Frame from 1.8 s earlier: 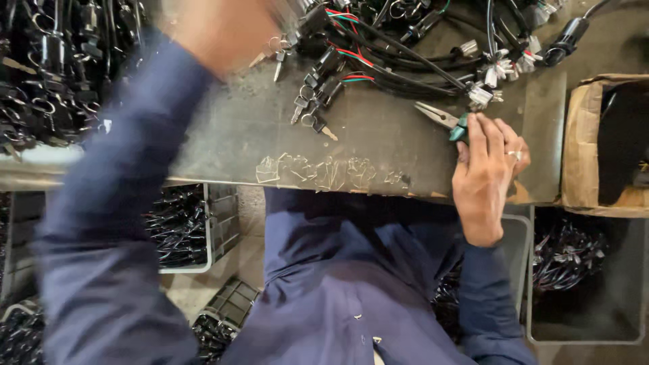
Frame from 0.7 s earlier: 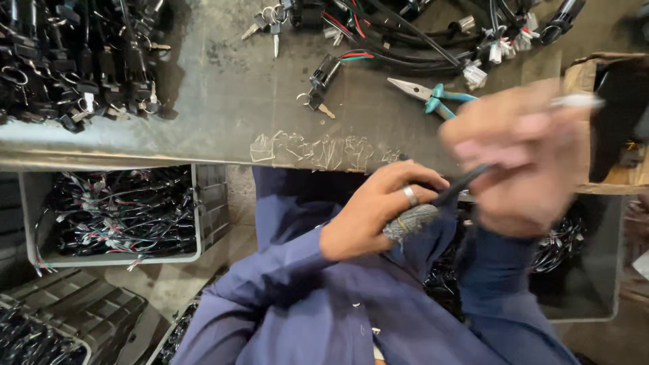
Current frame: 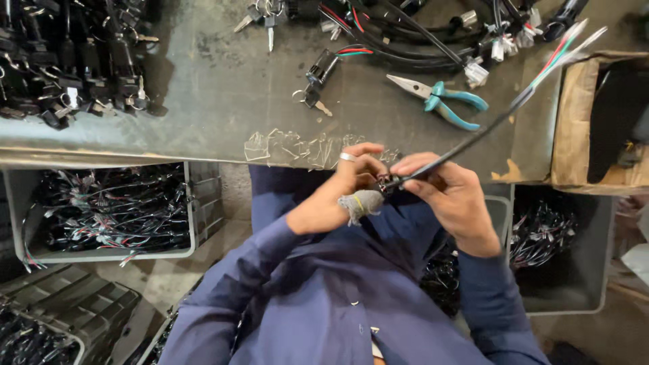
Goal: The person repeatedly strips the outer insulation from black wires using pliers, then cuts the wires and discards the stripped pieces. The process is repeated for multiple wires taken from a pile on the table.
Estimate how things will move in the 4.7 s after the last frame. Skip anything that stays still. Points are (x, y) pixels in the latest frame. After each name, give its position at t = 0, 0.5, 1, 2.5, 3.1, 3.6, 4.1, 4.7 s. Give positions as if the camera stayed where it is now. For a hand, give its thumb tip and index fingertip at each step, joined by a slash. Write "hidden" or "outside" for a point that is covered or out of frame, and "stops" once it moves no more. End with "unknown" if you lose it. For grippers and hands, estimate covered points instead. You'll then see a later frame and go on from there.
teal-handled needle-nose pliers: (434, 96) (434, 96) (434, 96) (395, 203) (389, 198) (388, 201) (382, 211) (379, 213)
key switch with black cable: (436, 164) (437, 183) (403, 149) (407, 177) (380, 149) (380, 151) (377, 147) (379, 157)
left hand: (383, 198)/(387, 169) (375, 208)/(387, 180) (364, 177)/(367, 147) (371, 196)/(375, 172) (362, 199)/(364, 174) (360, 197)/(354, 190) (341, 202)/(341, 179) (356, 207)/(355, 185)
right hand: (409, 186)/(409, 172) (384, 190)/(387, 185) (381, 203)/(374, 175) (396, 222)/(394, 192) (401, 213)/(393, 181) (400, 212)/(388, 189) (387, 216)/(388, 204) (374, 218)/(378, 204)

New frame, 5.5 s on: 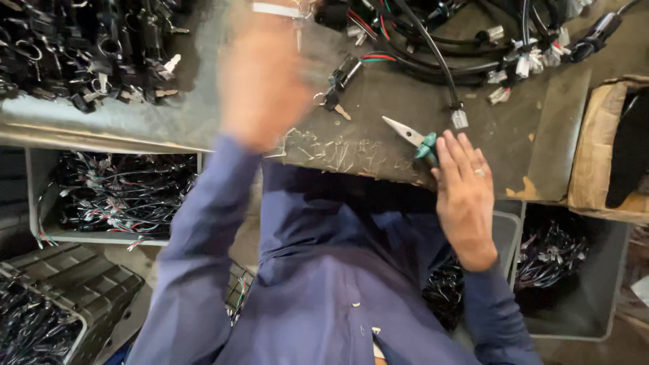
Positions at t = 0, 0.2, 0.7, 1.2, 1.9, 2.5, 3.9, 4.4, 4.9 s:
teal-handled needle-nose pliers: (424, 145) (483, 107) (515, 102) (515, 102) (515, 102) (515, 102) (531, 179) (410, 215) (405, 209)
key switch with black cable: (375, 58) (376, 62) (435, 186) (463, 202) (447, 191) (414, 159) (403, 141) (426, 191) (395, 157)
left hand: (292, 67)/(276, 28) (355, 72)/(360, 55) (408, 224)/(410, 212) (404, 222)/(411, 208) (395, 214)/(402, 183) (386, 198)/(380, 173) (375, 171)/(379, 162) (385, 216)/(392, 185) (375, 210)/(378, 186)
right hand: (439, 165)/(445, 135) (486, 132)/(493, 105) (579, 115)/(558, 99) (543, 153)/(517, 141) (409, 204)/(436, 166) (398, 214)/(404, 186) (508, 179)/(509, 182) (405, 215)/(407, 194) (414, 226)/(408, 197)

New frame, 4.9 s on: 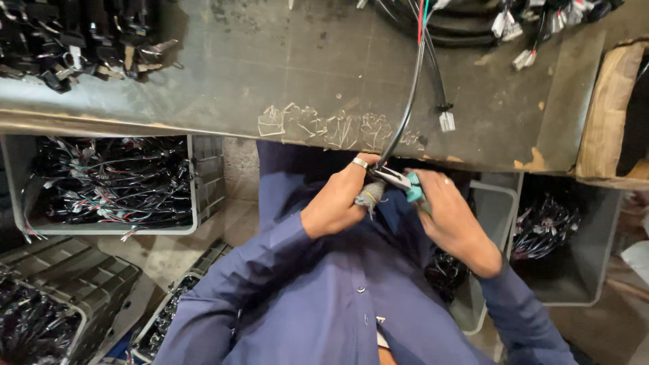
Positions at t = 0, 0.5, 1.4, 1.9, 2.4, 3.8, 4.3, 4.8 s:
teal-handled needle-nose pliers: (411, 186) (407, 191) (397, 203) (420, 196) (518, 66) stops
key switch with black cable: (400, 132) (395, 133) (399, 146) (308, 156) hidden hidden hidden hidden
key switch with black cable: (428, 43) (428, 43) (428, 43) (428, 43) hidden (459, 143) (467, 167) (465, 168)
left hand: (379, 189)/(382, 163) (378, 185)/(372, 176) (383, 195)/(384, 170) (306, 170)/(303, 126) unknown
right hand: (417, 204)/(412, 174) (414, 202)/(405, 183) (386, 211)/(389, 193) (407, 189)/(413, 167) (469, 122)/(481, 97) (449, 161)/(432, 147) (423, 188)/(425, 172) (404, 176)/(410, 175)

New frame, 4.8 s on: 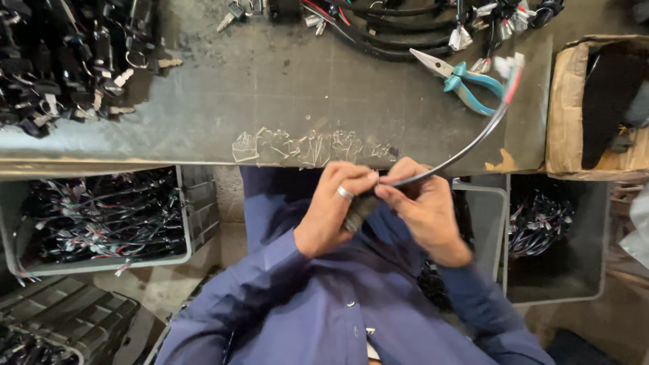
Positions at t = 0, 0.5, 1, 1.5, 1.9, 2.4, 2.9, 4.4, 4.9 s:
teal-handled needle-nose pliers: (456, 77) (456, 77) (456, 77) (456, 77) (473, 94) (388, 199) (381, 201) (359, 218) (363, 216)
key switch with black cable: (421, 176) (385, 135) (392, 150) (428, 169) (382, 111) (401, 169) (391, 190) (351, 158) (366, 187)
left hand: (368, 205)/(372, 178) (355, 180)/(353, 158) (368, 192)/(366, 162) (382, 186)/(384, 168) (363, 156)/(362, 150) (334, 165)/(368, 165) (357, 211)/(364, 179) (324, 211)/(322, 185) (340, 234)/(359, 212)
right hand: (373, 188)/(380, 186) (368, 205)/(360, 176) (370, 215)/(365, 183) (391, 204)/(385, 188) (460, 113)/(489, 100) (386, 218)/(385, 181) (392, 204)/(383, 180) (365, 232)/(363, 212) (351, 219)/(345, 205)

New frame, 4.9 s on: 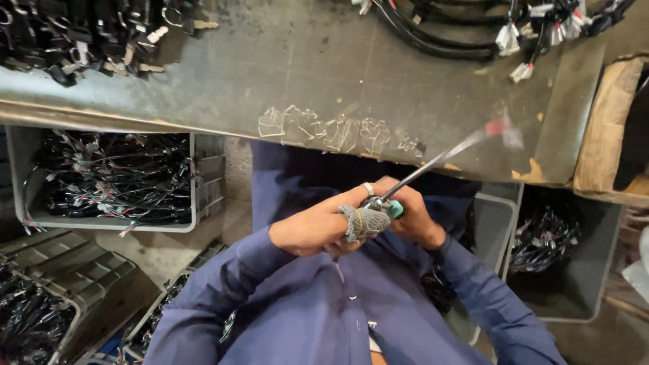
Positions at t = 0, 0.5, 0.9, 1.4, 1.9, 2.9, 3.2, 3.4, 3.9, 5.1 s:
teal-handled needle-nose pliers: (392, 208) (393, 201) (447, 109) (496, 82) stops
key switch with black cable: (411, 177) (401, 143) outside hidden hidden hidden hidden hidden hidden hidden
key switch with black cable: hidden hidden hidden outside (458, 183) (450, 181) (462, 170) (456, 178) (453, 175) (457, 182)
left hand: (371, 223)/(390, 203) (358, 206)/(366, 164) outside outside (423, 218)/(428, 196) (406, 200)/(408, 193) (401, 198)/(412, 180) (386, 201)/(398, 161) (377, 202)/(406, 168) (419, 198)/(424, 171)
right hand: (375, 210)/(372, 195) (378, 205)/(384, 191) (436, 144)/(461, 108) (482, 113)/(477, 88) (605, 137)/(548, 147) (603, 161)/(568, 164) (428, 186)/(422, 177) (410, 190)/(413, 180) (404, 180)/(424, 149) (413, 198)/(408, 182)

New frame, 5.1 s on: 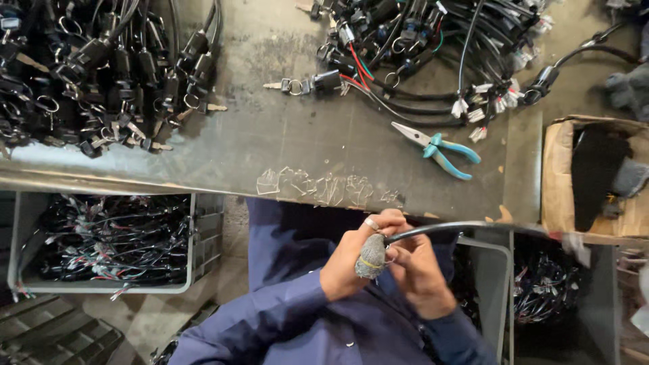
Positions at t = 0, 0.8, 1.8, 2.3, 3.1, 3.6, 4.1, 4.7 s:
teal-handled needle-nose pliers: (433, 145) (392, 259) (399, 242) (386, 239) (380, 243) (372, 253) (371, 253) (372, 245)
key switch with black cable: (426, 229) (391, 190) (386, 181) (382, 194) (378, 193) (374, 195) (383, 212) (371, 192)
left hand: (395, 246)/(397, 222) (355, 213)/(359, 208) (368, 233)/(367, 206) (360, 238)/(362, 211) (348, 238)/(344, 218) (338, 242)/(338, 217) (353, 257)/(359, 232) (338, 251)/(341, 201)
right hand: (391, 247)/(386, 233) (385, 268)/(387, 243) (404, 261)/(397, 225) (397, 255)/(388, 220) (390, 255)/(380, 227) (379, 264)/(374, 246) (362, 254)/(365, 239) (363, 249)/(374, 241)

